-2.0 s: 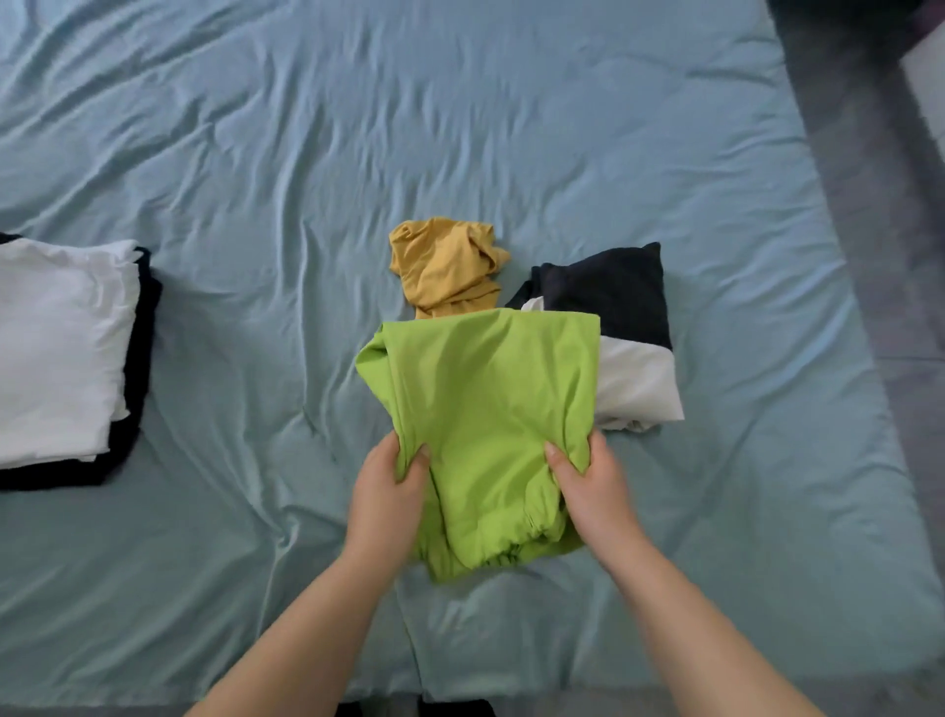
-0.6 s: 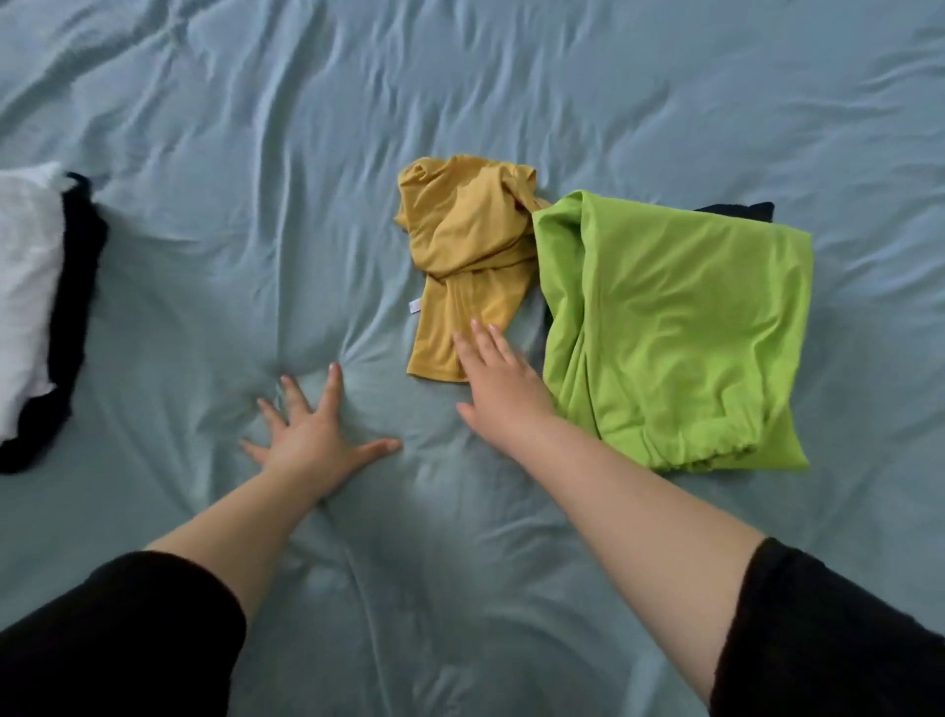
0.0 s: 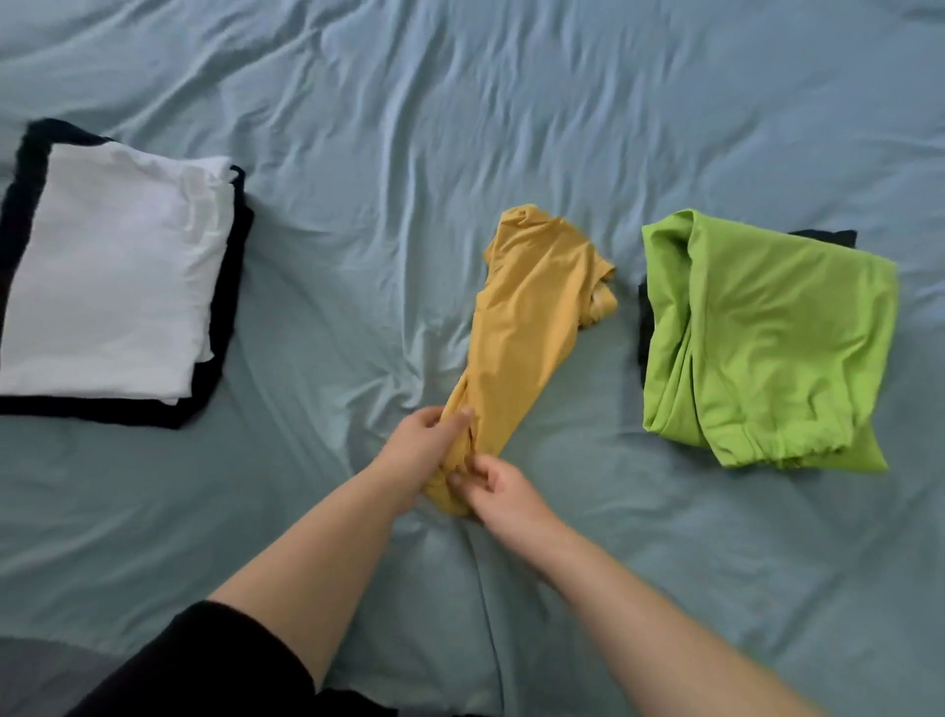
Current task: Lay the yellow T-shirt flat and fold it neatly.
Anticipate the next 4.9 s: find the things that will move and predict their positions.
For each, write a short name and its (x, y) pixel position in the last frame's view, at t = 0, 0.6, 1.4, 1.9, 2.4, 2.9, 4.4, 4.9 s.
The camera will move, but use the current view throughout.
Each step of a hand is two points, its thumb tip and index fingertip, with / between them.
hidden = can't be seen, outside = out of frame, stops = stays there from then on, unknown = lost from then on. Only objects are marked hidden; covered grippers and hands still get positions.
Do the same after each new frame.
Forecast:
yellow T-shirt: (524, 333) (367, 437) (355, 469) (390, 371) (443, 398) (434, 400) (439, 302) (413, 373)
left hand: (468, 414)/(470, 423) (253, 490)/(268, 521) (306, 395)/(312, 399) (398, 414)/(380, 337) (469, 325)/(477, 284) (448, 341)/(412, 341) (318, 406)/(330, 407) (225, 519)/(263, 518)
right hand: (449, 478)/(441, 482) (440, 467)/(445, 469) (505, 397)/(524, 405) (492, 443)/(512, 435) (563, 411)/(561, 419) (568, 400)/(569, 412) (469, 449)/(490, 463) (594, 556)/(563, 540)

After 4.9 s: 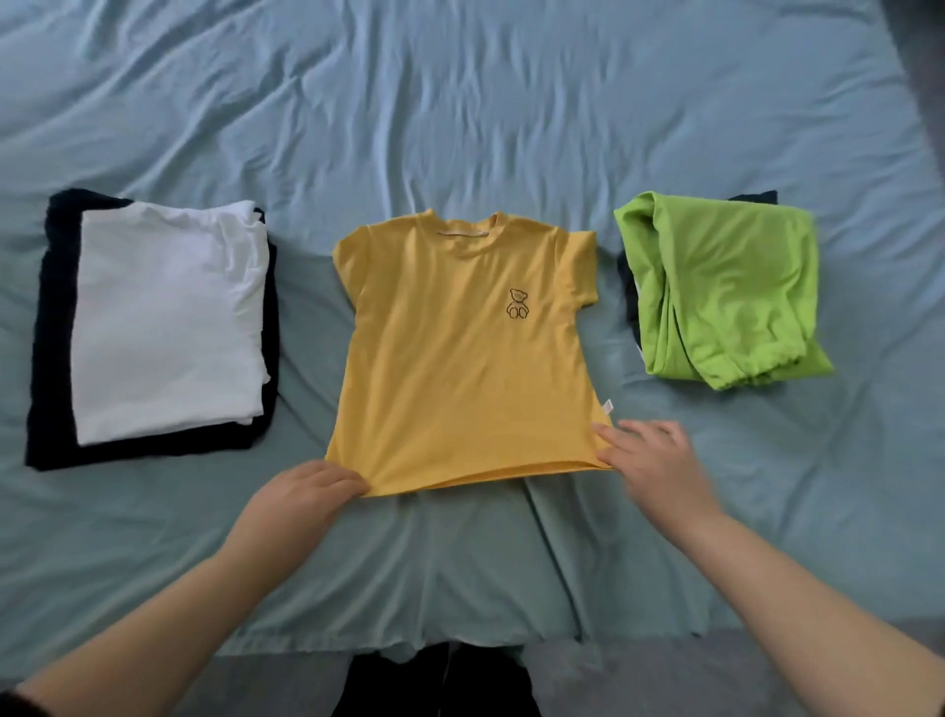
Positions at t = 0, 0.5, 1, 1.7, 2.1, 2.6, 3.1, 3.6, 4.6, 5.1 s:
yellow T-shirt: (467, 355) (490, 445) (491, 446) (476, 468) (464, 458) (469, 463) (484, 449) (484, 449) (484, 449) (485, 424)
left hand: (338, 501)/(361, 500) (390, 615)/(410, 595) (462, 612)/(447, 506) (377, 350)/(351, 334) (363, 329)/(331, 347) (334, 324)/(311, 336) (345, 375)/(305, 322) (463, 433)/(434, 352) (543, 558)/(531, 507) (442, 591)/(450, 564)
right hand: (634, 477)/(607, 470) (652, 577)/(618, 544) (548, 588)/(563, 505) (402, 417)/(429, 355) (402, 416)/(428, 354) (402, 415)/(428, 354) (402, 410)/(429, 353) (594, 389)/(609, 375) (599, 502)/(616, 500) (604, 567)/(593, 552)

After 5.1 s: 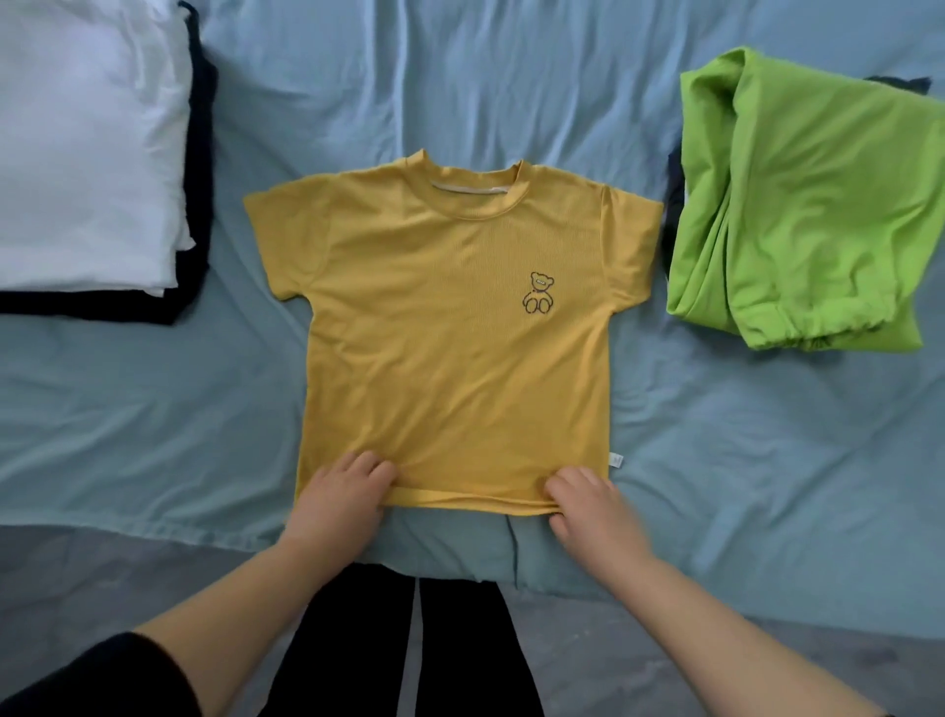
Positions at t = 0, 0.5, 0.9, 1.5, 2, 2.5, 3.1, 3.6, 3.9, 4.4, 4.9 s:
yellow T-shirt: (458, 340) (458, 288) (463, 265) (465, 252) (465, 252) (528, 290) (535, 292) (524, 274) stops
left hand: (372, 512)/(388, 485) (321, 250)/(342, 257) (311, 172)/(303, 164) (425, 228)/(410, 166) (434, 310)/(433, 243) (649, 211)/(644, 192) (676, 210)/(647, 213) (617, 212)/(658, 204) (639, 192)/(656, 205) (638, 191)/(658, 201) (632, 194)/(661, 208)
right hand: (559, 519)/(551, 501) (595, 272)/(597, 265) (623, 185)/(621, 189) (517, 234)/(535, 186) (542, 315)/(561, 267) (623, 289)/(623, 295) (635, 285)/(624, 285) (631, 297)/(633, 298) (623, 278)/(626, 278) (630, 281)/(624, 285) (625, 289)/(622, 289)

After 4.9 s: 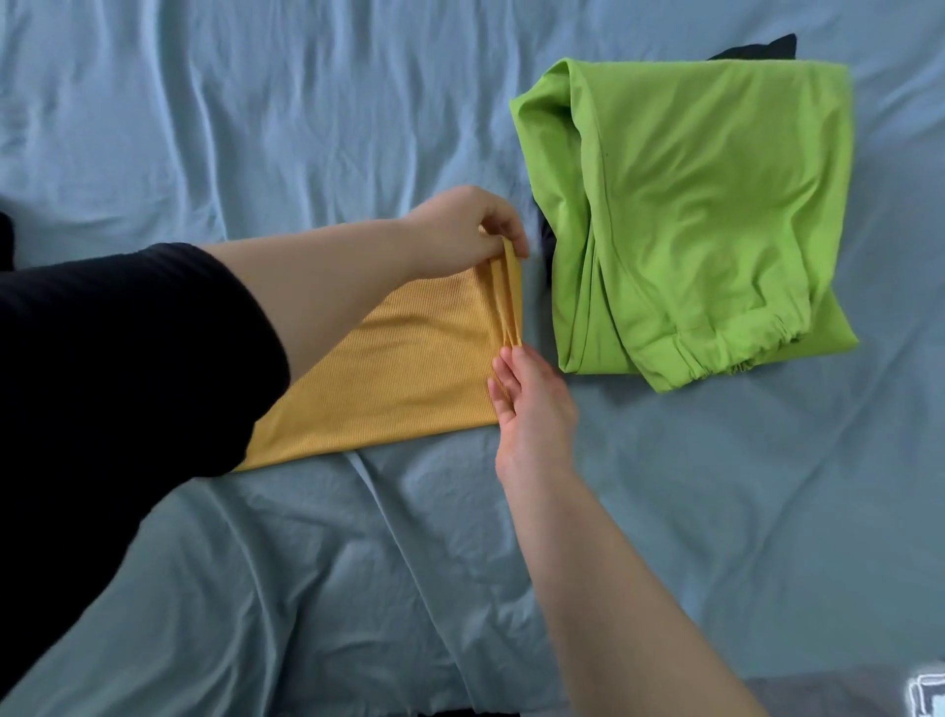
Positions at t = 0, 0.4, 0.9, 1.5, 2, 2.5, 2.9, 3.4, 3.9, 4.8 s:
yellow T-shirt: (387, 359) (364, 367) (300, 341) (300, 341) (287, 350) (293, 340) (295, 338) (271, 344) (224, 422) (330, 384)
left hand: (491, 245)/(526, 253) (442, 279)/(484, 279) (453, 353)/(472, 289) (145, 432)/(108, 432) (107, 437)/(145, 427) (170, 436)/(169, 410) (172, 419)/(173, 410) (157, 418)/(141, 438) (204, 449)/(172, 448) (328, 362)/(291, 296)
right hand: (511, 351)/(511, 349) (511, 364)/(518, 350) (493, 414)/(510, 371) (164, 385)/(160, 383) (116, 404)/(156, 344) (136, 301)/(181, 328) (184, 291)/(185, 287) (163, 341)/(160, 358) (182, 361)/(188, 377) (374, 450)/(365, 384)

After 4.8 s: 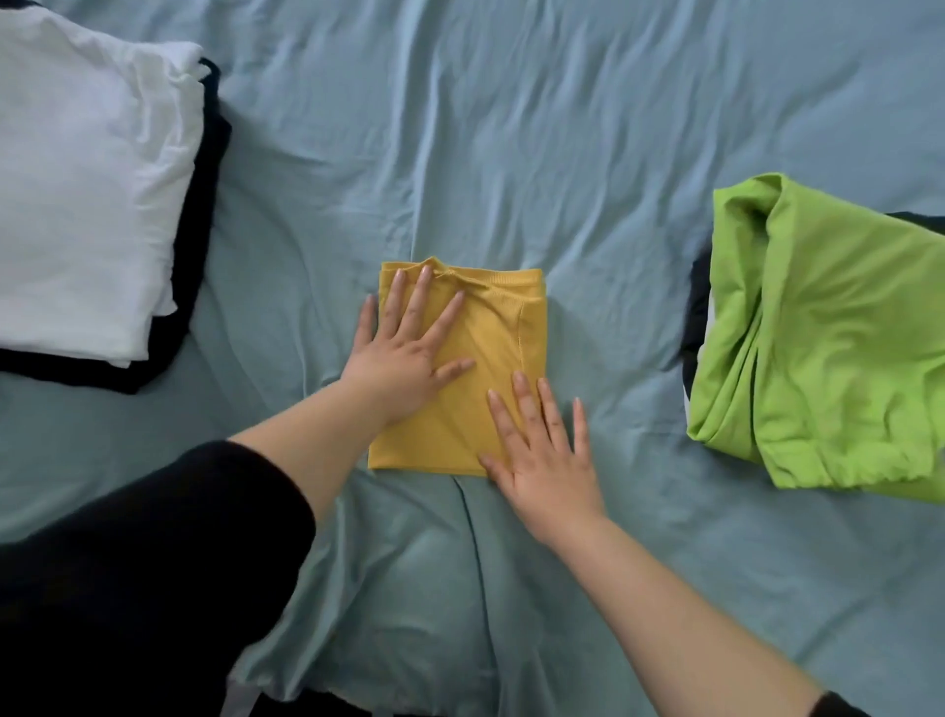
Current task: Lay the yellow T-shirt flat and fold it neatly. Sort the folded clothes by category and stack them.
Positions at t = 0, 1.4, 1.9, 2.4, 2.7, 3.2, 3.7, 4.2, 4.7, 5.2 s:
green pants: (830, 340) (830, 340) (830, 340) (830, 340) (830, 340) (773, 327) (752, 380) outside outside hidden
yellow T-shirt: (465, 377) (59, 175) (109, 208) (109, 208) (109, 208) hidden hidden hidden hidden hidden
folded black and white garment: (697, 325) (697, 325) (697, 325) (697, 325) (697, 325) (930, 221) (906, 289) outside hidden hidden
left hand: (473, 357)/(456, 286) outside (81, 364)/(52, 267) (313, 381)/(309, 299) (611, 420)/(604, 352) (821, 340)/(668, 332) (814, 385)/(715, 361) outside unknown
right hand: (484, 451)/(499, 388) outside/(56, 183) (93, 336)/(98, 270) (403, 345)/(390, 350) (748, 411)/(723, 403) (885, 369)/(874, 381) (864, 415)/(860, 425) outside unknown

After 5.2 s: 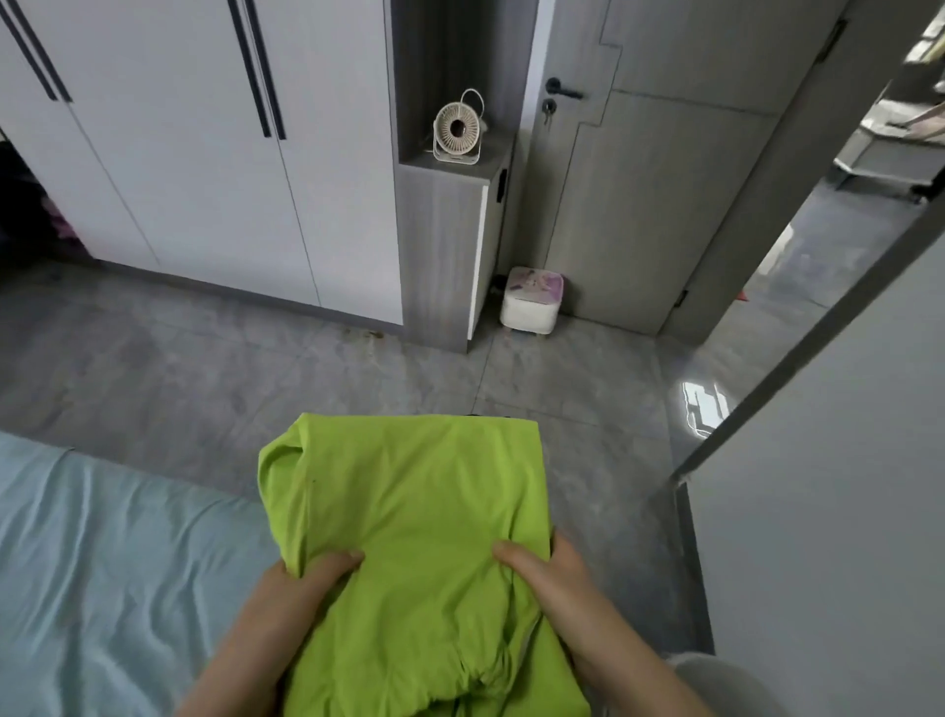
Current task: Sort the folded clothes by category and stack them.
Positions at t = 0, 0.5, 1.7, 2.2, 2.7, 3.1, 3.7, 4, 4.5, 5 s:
green pants: (422, 559) (462, 351) (376, 201) (251, 172) (159, 151) (73, 150) outside outside outside outside
left hand: (371, 555)/(346, 558) (422, 341)/(414, 349) (346, 205)/(343, 219) (224, 175)/(216, 193) (135, 148)/(132, 176) (45, 148)/(41, 171) outside outside outside outside
right hand: (492, 549)/(500, 529) (510, 357)/(520, 350) (399, 199)/(398, 196) (270, 154)/(276, 172) (177, 146)/(177, 148) (89, 144)/(90, 150) outside outside outside outside

